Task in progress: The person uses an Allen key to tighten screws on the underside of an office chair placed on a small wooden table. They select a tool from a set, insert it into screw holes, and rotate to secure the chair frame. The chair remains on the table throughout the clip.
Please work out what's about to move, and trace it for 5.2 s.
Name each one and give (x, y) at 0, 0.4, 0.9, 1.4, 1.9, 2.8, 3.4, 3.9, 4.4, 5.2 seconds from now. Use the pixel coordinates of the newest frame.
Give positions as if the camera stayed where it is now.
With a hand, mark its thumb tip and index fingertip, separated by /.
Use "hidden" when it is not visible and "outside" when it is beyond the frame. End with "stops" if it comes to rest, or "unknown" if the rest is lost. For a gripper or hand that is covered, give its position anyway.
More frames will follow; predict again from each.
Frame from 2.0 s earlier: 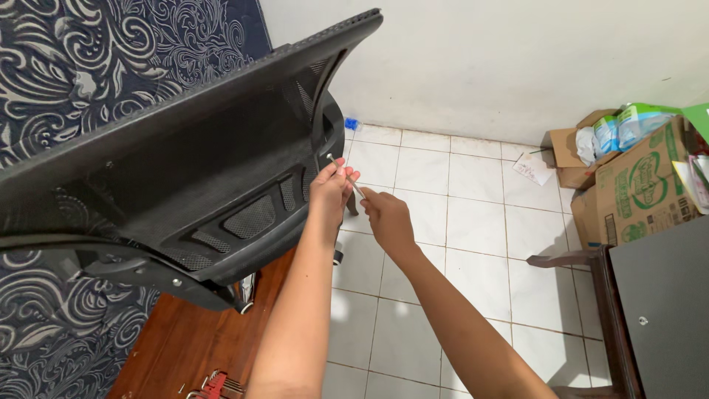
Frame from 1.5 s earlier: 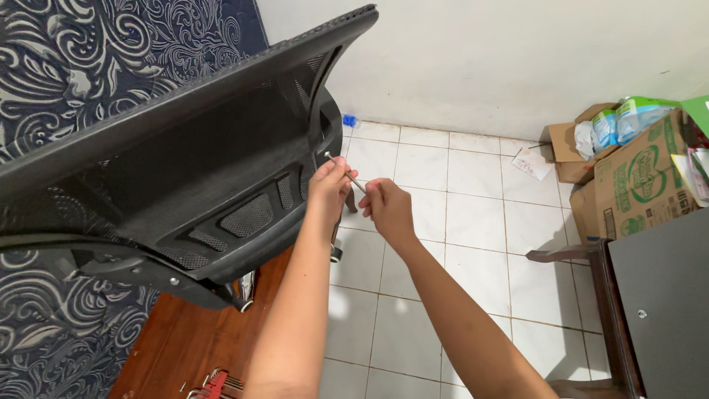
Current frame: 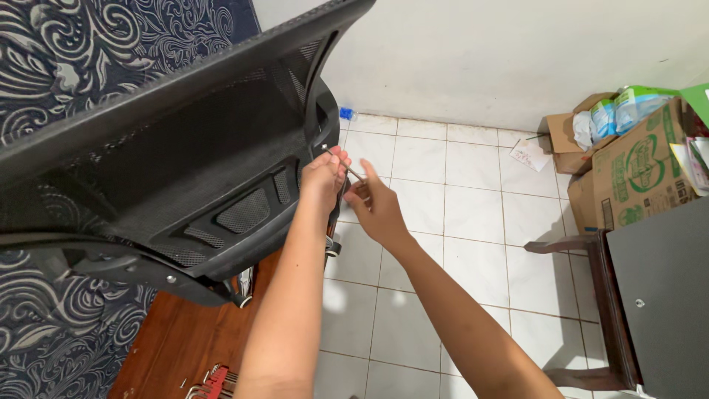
long silver Allen key: (350, 170) (350, 177) (349, 174) (348, 173) (352, 170) (345, 173) (379, 211) (376, 229) outside (237, 396)
small silver screw: (325, 147) (325, 147) (325, 147) (325, 147) (325, 147) (325, 150) (325, 169) (252, 339) hidden outside
left hand: (335, 157)/(340, 150) (339, 154)/(343, 153) (338, 155)/(339, 151) (333, 157)/(337, 151) (338, 156)/(338, 149) (324, 146)/(333, 149) (321, 175)/(329, 174) (259, 288)/(250, 272) outside outside
right hand: (352, 196)/(362, 165) (360, 192)/(361, 185) (366, 179)/(355, 190) (359, 186)/(354, 184) (349, 189)/(349, 181) (367, 201)/(353, 182) (403, 231)/(394, 224) (420, 244)/(396, 232) outside outside

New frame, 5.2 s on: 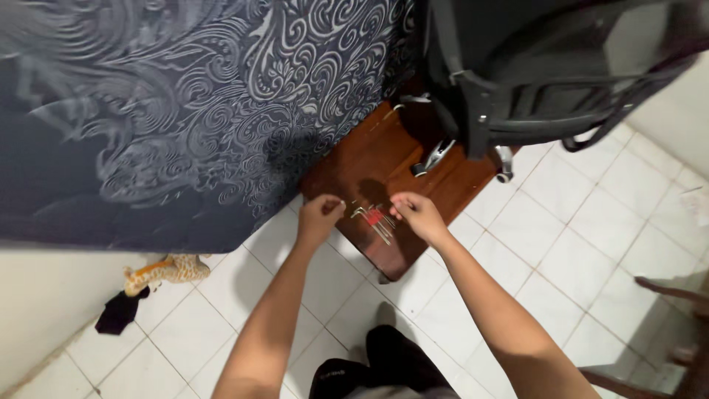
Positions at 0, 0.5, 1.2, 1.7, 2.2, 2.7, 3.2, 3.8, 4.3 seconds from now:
black mesh office chair: (537, 78) (537, 78) (537, 78) (537, 78) (537, 78) (593, 52) (593, 70) (615, 47) (603, 26)
long silver Allen key: (455, 184) (417, 194) (441, 204) (539, 210) outside outside outside (701, 203) (624, 195)
small silver screw: (393, 187) (352, 186) (364, 186) stops
left hand: (343, 204)/(339, 203) (352, 195)/(349, 195) (352, 178)/(352, 172) (416, 75)/(422, 56) outside outside outside outside outside
right hand: (397, 203)/(392, 200) (429, 205)/(423, 204) (447, 205)/(444, 200) (544, 247)/(540, 231) (703, 321)/(697, 297) outside outside (697, 238)/(689, 226) (621, 227)/(618, 215)

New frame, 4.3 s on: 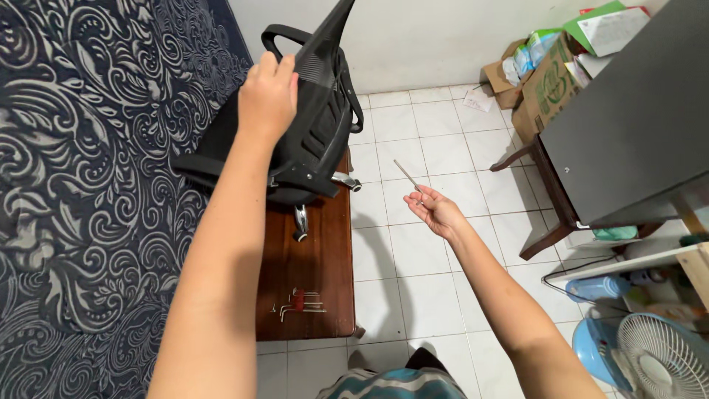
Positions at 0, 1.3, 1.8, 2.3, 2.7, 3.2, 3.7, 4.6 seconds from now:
black mesh office chair: (294, 127) (285, 113) (298, 115) (302, 123) stops
long silver Allen key: (408, 176) (366, 163) (339, 216) (304, 205) (300, 199) stops
left hand: (297, 77)/(292, 57) (222, 116)/(188, 86) (255, 171)/(246, 148) (267, 172)/(251, 169) (271, 174)/(257, 172) stops
right hand: (423, 195)/(418, 187) (383, 176)/(378, 173) (345, 229)/(339, 231) (316, 217)/(310, 221) (311, 211)/(306, 215) (307, 206)/(300, 212) (305, 210)/(306, 208) (313, 210)/(308, 218)

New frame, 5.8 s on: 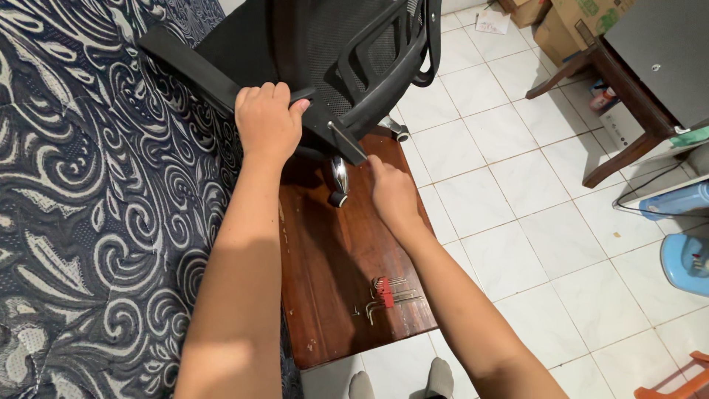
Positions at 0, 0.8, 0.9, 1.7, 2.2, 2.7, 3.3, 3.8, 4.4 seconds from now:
right hand: (371, 169)/(367, 159) (376, 153)/(364, 152) (375, 164)/(369, 153) (367, 175)/(364, 173) (383, 159)/(379, 154) (371, 173)/(357, 158) (367, 158)/(355, 166) (385, 159)/(376, 159) (367, 168)/(357, 157)

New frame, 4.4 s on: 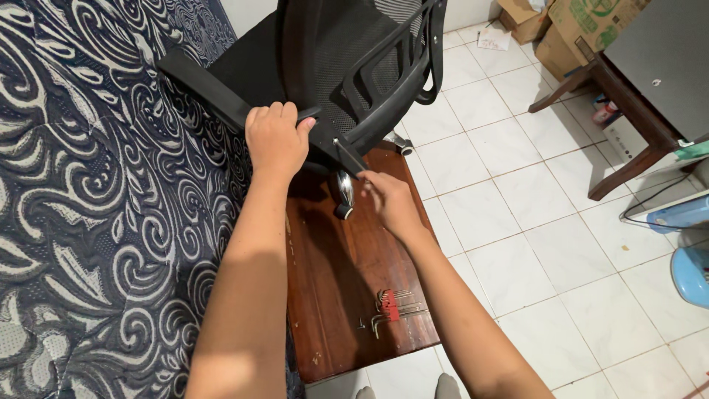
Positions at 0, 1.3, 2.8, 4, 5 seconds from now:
right hand: (370, 184)/(360, 174) (386, 175)/(370, 179) (379, 175)/(373, 172) (365, 186)/(357, 190) (380, 191)/(361, 175)

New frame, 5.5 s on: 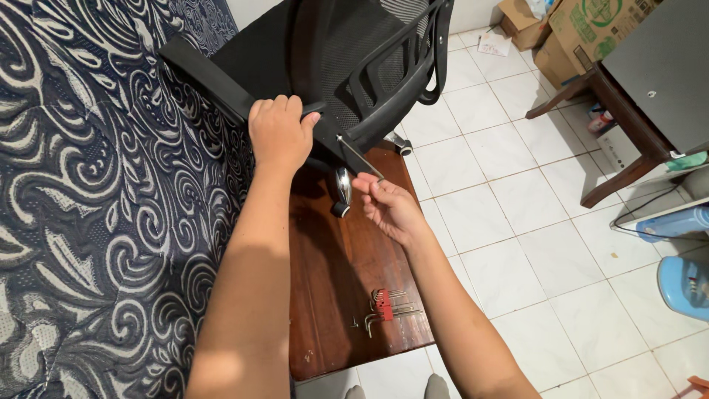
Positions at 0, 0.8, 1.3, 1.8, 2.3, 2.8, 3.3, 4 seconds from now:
black mesh office chair: (325, 70) (327, 68) (326, 70) (322, 71) (328, 89) stops
long silver Allen key: (362, 158) (358, 160) (357, 161) (367, 178) (365, 228) (401, 265) (415, 281) (448, 262)
small silver screw: (339, 137) (339, 137) (339, 137) (346, 153) (341, 209) (351, 256) (363, 302) (364, 306)
left hand: (317, 115)/(298, 116) (316, 117)/(296, 119) (317, 119)/(296, 119) (308, 120)/(284, 92) (336, 209)/(346, 204) (345, 254)/(349, 253) (359, 303)/(360, 301) (353, 283)/(346, 268)
right hand: (374, 181)/(361, 174) (382, 169)/(375, 185) (379, 177)/(378, 173) (387, 195)/(385, 196) (389, 241)/(388, 243) (418, 275)/(418, 277) (431, 290)/(431, 291) (466, 277)/(463, 272)

